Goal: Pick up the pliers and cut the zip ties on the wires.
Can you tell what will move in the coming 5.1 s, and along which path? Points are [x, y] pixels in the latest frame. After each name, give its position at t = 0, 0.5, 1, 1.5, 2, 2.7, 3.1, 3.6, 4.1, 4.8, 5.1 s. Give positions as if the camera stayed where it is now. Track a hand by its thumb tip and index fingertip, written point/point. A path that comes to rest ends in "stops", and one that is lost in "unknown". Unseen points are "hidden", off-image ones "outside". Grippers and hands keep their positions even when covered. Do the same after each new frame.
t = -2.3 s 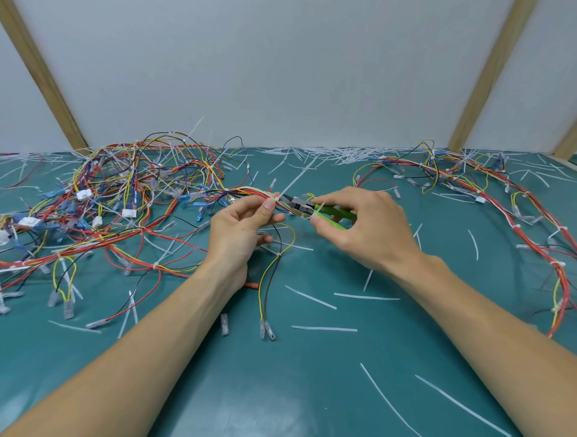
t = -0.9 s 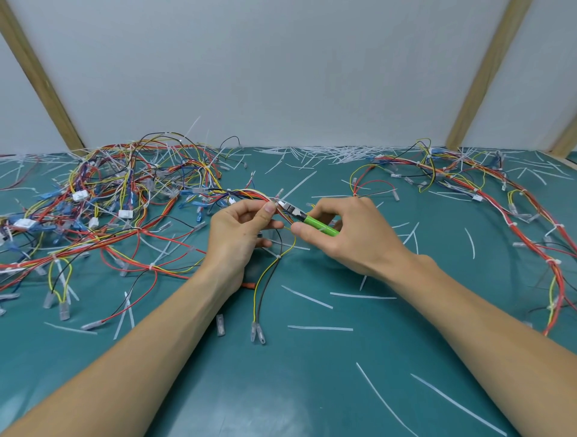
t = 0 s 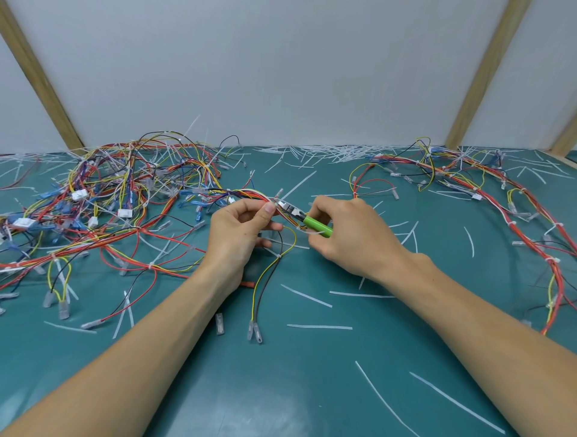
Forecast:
green-handled cutting pliers: [305, 219] [306, 220] [307, 218] [322, 201] [312, 204] [320, 197] [324, 198] [325, 182] [315, 199] [309, 210] [307, 211]
multicolored wire harness: [254, 196] [255, 195] [255, 194] [256, 194] [254, 189] [262, 190] [261, 190] [252, 191] [244, 189] stops
left hand: [273, 205]/[273, 209] [273, 204]/[273, 210] [274, 204]/[274, 209] [272, 200]/[273, 207] [270, 193]/[273, 198] [287, 202]/[284, 210] [288, 206]/[288, 210] [279, 198]/[279, 209] [265, 189]/[276, 204] stops
right hand: [310, 232]/[310, 225] [305, 232]/[310, 227] [303, 228]/[312, 225] [316, 215]/[315, 212] [309, 222]/[305, 215] [308, 215]/[308, 212] [308, 208]/[306, 204] [321, 192]/[322, 180] [316, 210]/[314, 192] [313, 223]/[312, 200] [306, 221]/[306, 204]

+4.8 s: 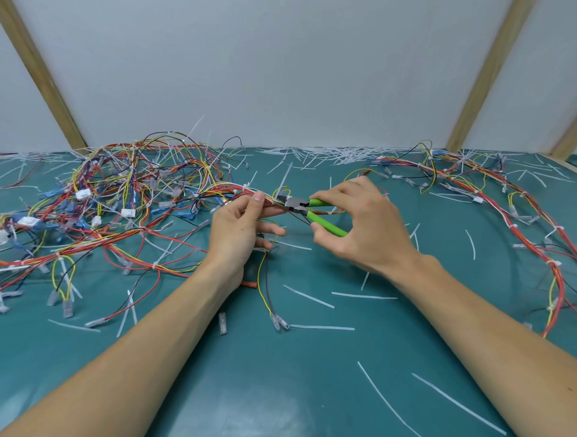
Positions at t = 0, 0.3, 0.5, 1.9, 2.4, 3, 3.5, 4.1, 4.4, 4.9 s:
green-handled cutting pliers: [312, 211] [310, 212] [310, 213] [308, 214] [297, 211] [297, 210] [298, 211] [297, 211] [297, 211] [311, 195]
left hand: [261, 191]/[275, 205] [263, 191]/[277, 206] [264, 192]/[278, 207] [275, 203]/[278, 207] [277, 203]/[277, 210] stops
right hand: [315, 224]/[314, 201] [309, 222]/[309, 206] [304, 219]/[308, 213] [305, 212]/[316, 229] [307, 211]/[304, 222] [307, 209]/[304, 222] [306, 211]/[301, 220] [306, 211]/[302, 222] [306, 211]/[301, 221] [319, 197]/[318, 225]

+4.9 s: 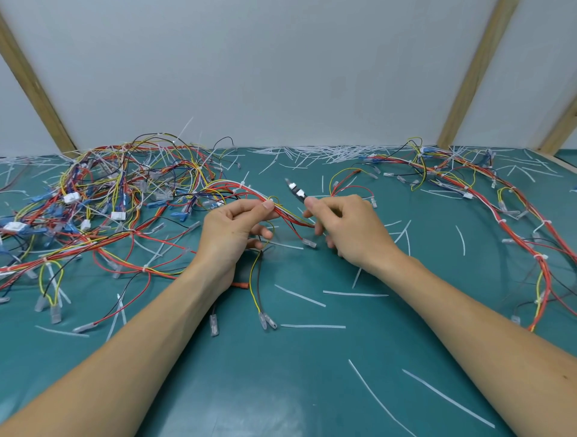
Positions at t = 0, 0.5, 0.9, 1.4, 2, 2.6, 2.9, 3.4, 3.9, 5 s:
green-handled cutting pliers: [301, 195] [339, 208] [334, 184] [336, 186] [304, 213] [321, 201] [316, 207] [316, 206] [304, 212] [305, 214]
multicolored wire harness: [242, 187] [241, 188] [237, 185] [228, 182] [229, 176] [244, 183] [244, 184] [230, 181] [223, 182] [224, 186]
left hand: [271, 203]/[271, 209] [269, 202]/[269, 208] [266, 198]/[267, 204] [246, 190]/[251, 193] [243, 183]/[259, 178] [290, 209]/[293, 222] [289, 208]/[290, 220] [269, 202]/[269, 212] [255, 196]/[256, 205] [257, 196]/[258, 207]
right hand: [309, 196]/[309, 224] [343, 180]/[325, 207] [322, 189]/[325, 199] [335, 203]/[336, 190] [294, 234]/[301, 220] [298, 220]/[306, 207] [295, 226]/[294, 211] [300, 215]/[314, 210] [293, 220]/[301, 209] [296, 220]/[307, 217]

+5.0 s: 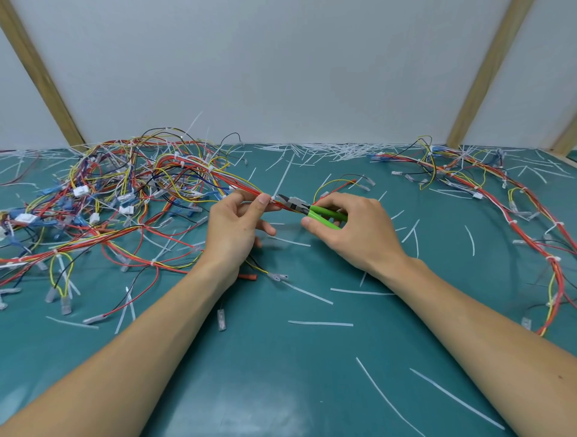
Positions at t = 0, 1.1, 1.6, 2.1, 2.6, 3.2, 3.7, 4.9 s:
right hand: [304, 217]/[315, 214] [304, 218]/[312, 213] [305, 218]/[315, 213] [307, 217]/[314, 207] [303, 219]/[311, 214] [305, 214]/[312, 222] [305, 216]/[317, 222] [304, 221]/[321, 226]

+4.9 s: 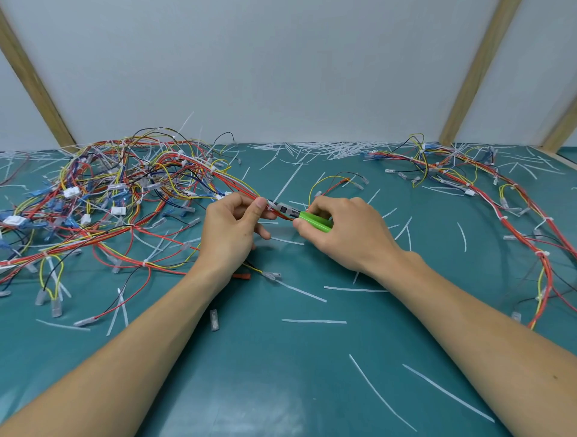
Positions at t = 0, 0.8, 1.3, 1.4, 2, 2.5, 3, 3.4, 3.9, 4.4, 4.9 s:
green-handled cutting pliers: [302, 215] [301, 213] [302, 210] [302, 210] [301, 208] [302, 212] [301, 209] [320, 223] [317, 218] [323, 192] [319, 195]
multicolored wire harness: [230, 181] [230, 181] [229, 182] [227, 181] [226, 179] [233, 177] [233, 175] [235, 175] [227, 174] [232, 173] [227, 167]
left hand: [261, 197]/[265, 210] [262, 197]/[266, 207] [261, 195]/[264, 206] [262, 193]/[265, 204] [258, 192]/[264, 199] [261, 193]/[266, 205] [263, 194]/[267, 207] [270, 193]/[272, 209] [260, 188]/[265, 200] [261, 186]/[274, 196] [251, 181]/[262, 192]
right hand: [297, 220]/[315, 225] [294, 216]/[314, 222] [293, 216]/[310, 213] [294, 215]/[311, 214] [292, 214]/[311, 212] [292, 211]/[312, 229] [293, 208]/[316, 235] [312, 195]/[303, 241] [311, 197]/[301, 234] [306, 204]/[306, 203] [319, 218]/[309, 207]

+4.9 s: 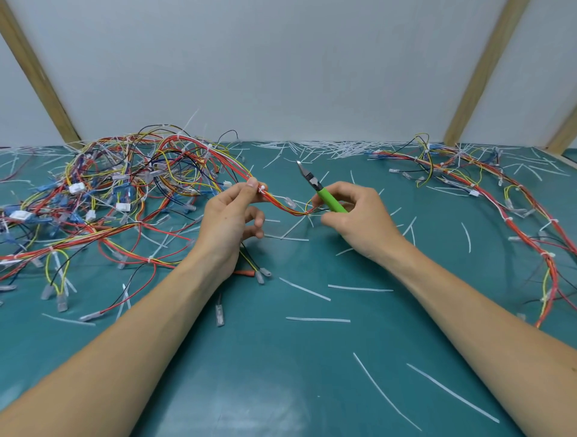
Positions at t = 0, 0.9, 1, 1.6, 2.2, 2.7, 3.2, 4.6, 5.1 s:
green-handled cutting pliers: [324, 194] [323, 198] [324, 198] [321, 196] [317, 198] [335, 180] [311, 205] [309, 209] [304, 209]
multicolored wire harness: [232, 165] [233, 164] [235, 163] [232, 224] [227, 193] [222, 173] [212, 166] stops
left hand: [256, 178]/[266, 190] [251, 171]/[266, 188] [255, 169]/[273, 194] [298, 216]/[303, 204] [295, 206]/[293, 214] [270, 189]/[277, 203] [255, 178]/[263, 190] [260, 185]/[268, 195] [259, 186]/[265, 196]
right hand: [324, 217]/[313, 205] [321, 208]/[323, 201] [319, 208]/[322, 205] [313, 212]/[314, 211] [308, 208]/[308, 206] [328, 192]/[325, 181] [297, 210]/[311, 208] [297, 208]/[310, 221] [296, 205]/[309, 224]

